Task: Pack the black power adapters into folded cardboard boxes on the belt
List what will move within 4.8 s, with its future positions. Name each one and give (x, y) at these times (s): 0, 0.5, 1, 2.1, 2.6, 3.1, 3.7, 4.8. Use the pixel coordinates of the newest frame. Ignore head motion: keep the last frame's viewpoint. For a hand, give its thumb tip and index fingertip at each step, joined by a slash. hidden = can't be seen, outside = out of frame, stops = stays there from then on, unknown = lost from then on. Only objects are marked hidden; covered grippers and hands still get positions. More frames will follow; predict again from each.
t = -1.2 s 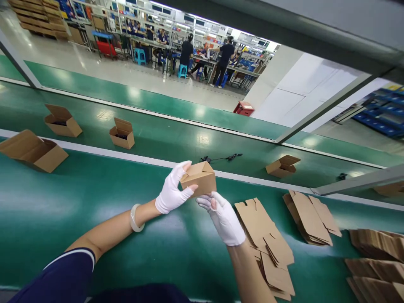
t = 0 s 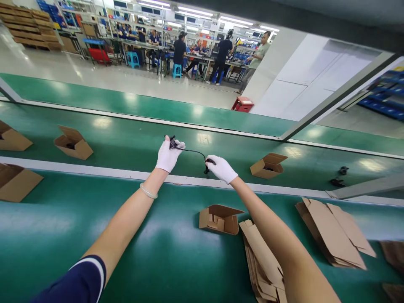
small cardboard box: (220, 220) (220, 220) (220, 224) (215, 218) (157, 158) (140, 155) (120, 154) outside
small cardboard box: (260, 251) (260, 251) (260, 251) (260, 251) (273, 251) (282, 239) (214, 240) (164, 227)
black power adapter with cord: (189, 151) (213, 196) (227, 224) (207, 218) (157, 161) hidden hidden hidden
left hand: (168, 134)/(177, 140) (212, 171)/(210, 167) (210, 219)/(214, 200) (203, 213)/(204, 199) (149, 152)/(150, 149) (148, 163)/(146, 162) (142, 162)/(136, 159) (157, 239)/(166, 207)
right hand: (208, 162)/(205, 163) (213, 177)/(213, 173) (235, 214)/(227, 207) (205, 216)/(203, 213) (267, 220)/(273, 224) (273, 205)/(278, 213) (220, 199)/(214, 195) (175, 221)/(180, 209)

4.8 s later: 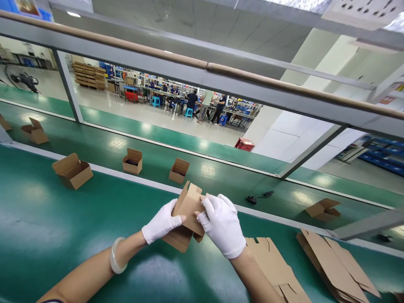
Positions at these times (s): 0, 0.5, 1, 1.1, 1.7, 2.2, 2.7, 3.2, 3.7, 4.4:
small cardboard box: (187, 216) (188, 236) (200, 232) (199, 235) (200, 249) (210, 209) (218, 228) (217, 233) stops
black power adapter with cord: (259, 197) (259, 197) (259, 197) (259, 197) (259, 197) (259, 197) (259, 197) (210, 172) (208, 156) (232, 186)
left hand: (188, 216)/(188, 204) (193, 233)/(193, 215) (196, 237)/(192, 225) (196, 237)/(193, 223) (198, 244)/(198, 233) (203, 214)/(201, 192) (193, 193)/(191, 182) (195, 188)/(195, 184) (185, 154)/(188, 159) (212, 183)/(214, 180)
right hand: (199, 208)/(201, 203) (194, 216)/(193, 219) (211, 216)/(199, 201) (207, 226)/(195, 205) (198, 239)/(195, 236) (224, 216)/(216, 206) (215, 235)/(211, 239) (224, 187)/(217, 178) (210, 182)/(207, 183) (216, 186)/(218, 186)

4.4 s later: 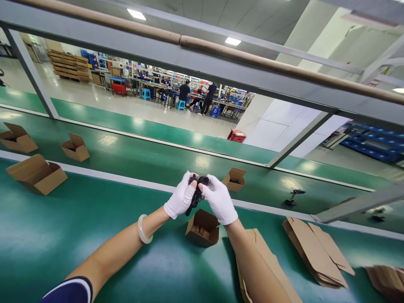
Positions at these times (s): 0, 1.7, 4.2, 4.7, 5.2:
small cardboard box: (203, 228) (153, 165) (66, 146) stops
small cardboard box: (262, 257) (259, 258) hidden hidden (191, 202)
black power adapter with cord: (198, 189) (155, 164) hidden hidden (67, 147)
left hand: (195, 179)/(198, 175) (146, 156)/(143, 154) unknown
right hand: (199, 182)/(202, 181) (260, 231)/(260, 238) unknown

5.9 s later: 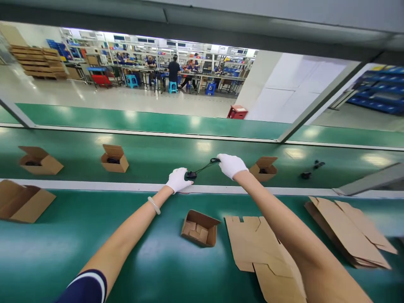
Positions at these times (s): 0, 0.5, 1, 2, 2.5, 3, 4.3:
small cardboard box: (200, 229) (200, 229) (200, 229) (202, 228) (166, 189) (23, 168) (23, 168)
small cardboard box: (259, 251) (259, 251) (259, 251) (259, 251) (264, 252) (235, 233) (184, 253)
black power adapter with cord: (201, 169) (184, 163) (180, 178) (186, 225) (166, 193) hidden (73, 176)
left hand: (192, 181)/(188, 171) (170, 155)/(172, 157) (176, 167)/(177, 164) (189, 227)/(192, 209) (156, 183)/(159, 176) (155, 182)/(144, 167) (187, 251)/(181, 231)
right hand: (223, 163)/(219, 161) (200, 169)/(198, 168) (182, 167)/(185, 165) (194, 230)/(193, 226) (248, 211)/(257, 215) (237, 197)/(242, 188) (204, 226)/(194, 221)

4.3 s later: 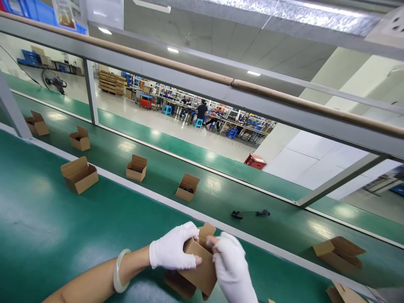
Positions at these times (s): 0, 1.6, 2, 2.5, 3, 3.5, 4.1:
small cardboard box: (196, 265) hidden (217, 258) (225, 262) (225, 262) (222, 266) (231, 266)
black power adapter with cord: (250, 214) (250, 214) (250, 214) (207, 189) (235, 201) (257, 263) (229, 256)
left hand: (199, 264)/(195, 245) (209, 262)/(209, 231) (194, 204)/(193, 193) (192, 187)/(190, 186) (213, 191)/(212, 191) (212, 251)/(212, 228) (211, 261)/(217, 246)

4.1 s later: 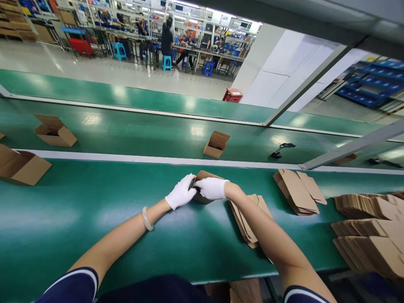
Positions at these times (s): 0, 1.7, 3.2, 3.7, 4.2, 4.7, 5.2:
small cardboard box: (206, 187) hidden (36, 128) stops
small cardboard box: (252, 219) (242, 199) hidden hidden (198, 177) (214, 182) (195, 198)
black power adapter with cord: (194, 183) hidden outside outside hidden hidden hidden
black power adapter with cord: (282, 150) (282, 150) (282, 150) (282, 150) (282, 150) (282, 150) (199, 143)
left hand: (193, 189)/(197, 178) (201, 188)/(192, 155) unknown
right hand: (200, 193)/(199, 193) (245, 170)/(241, 168) unknown

